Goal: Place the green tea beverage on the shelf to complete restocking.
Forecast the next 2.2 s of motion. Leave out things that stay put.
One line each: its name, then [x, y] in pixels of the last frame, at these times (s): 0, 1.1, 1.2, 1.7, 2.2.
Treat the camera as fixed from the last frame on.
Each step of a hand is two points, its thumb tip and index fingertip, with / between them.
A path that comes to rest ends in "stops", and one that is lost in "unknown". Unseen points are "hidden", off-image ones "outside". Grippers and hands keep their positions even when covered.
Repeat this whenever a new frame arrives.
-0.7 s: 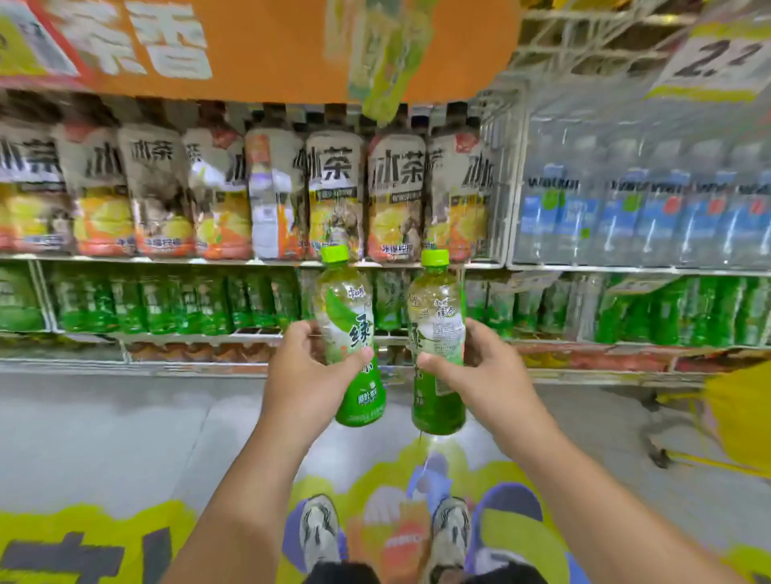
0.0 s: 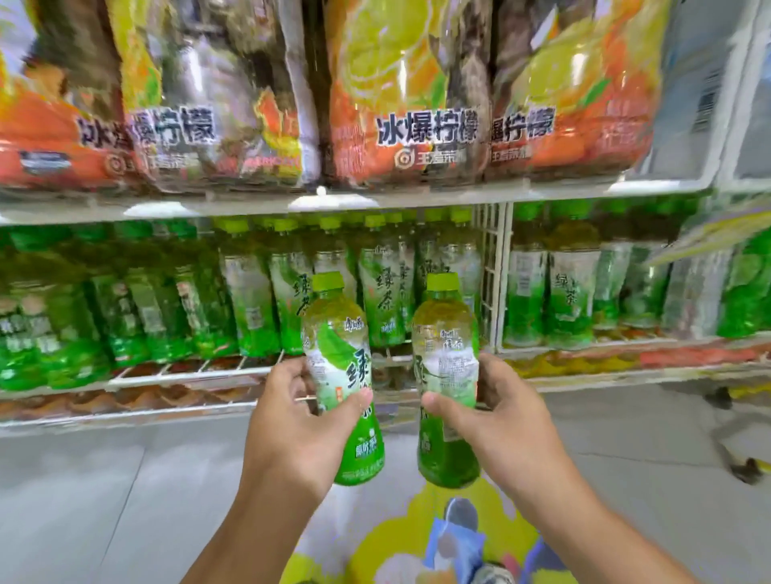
green tea bottle with lime cap: [342, 379] [357, 283] [357, 284] [358, 293] [358, 293]
green tea bottle with lime cap: [446, 380] [421, 280] stops
left hand: [371, 394]/[329, 367] [376, 292]/[347, 284] [376, 296]/[345, 286] [379, 303]/[332, 279] [377, 311]/[328, 282]
right hand: [421, 405]/[437, 363] [402, 292]/[441, 270] [403, 293]/[447, 264] [409, 291]/[440, 280] [418, 300]/[439, 301]

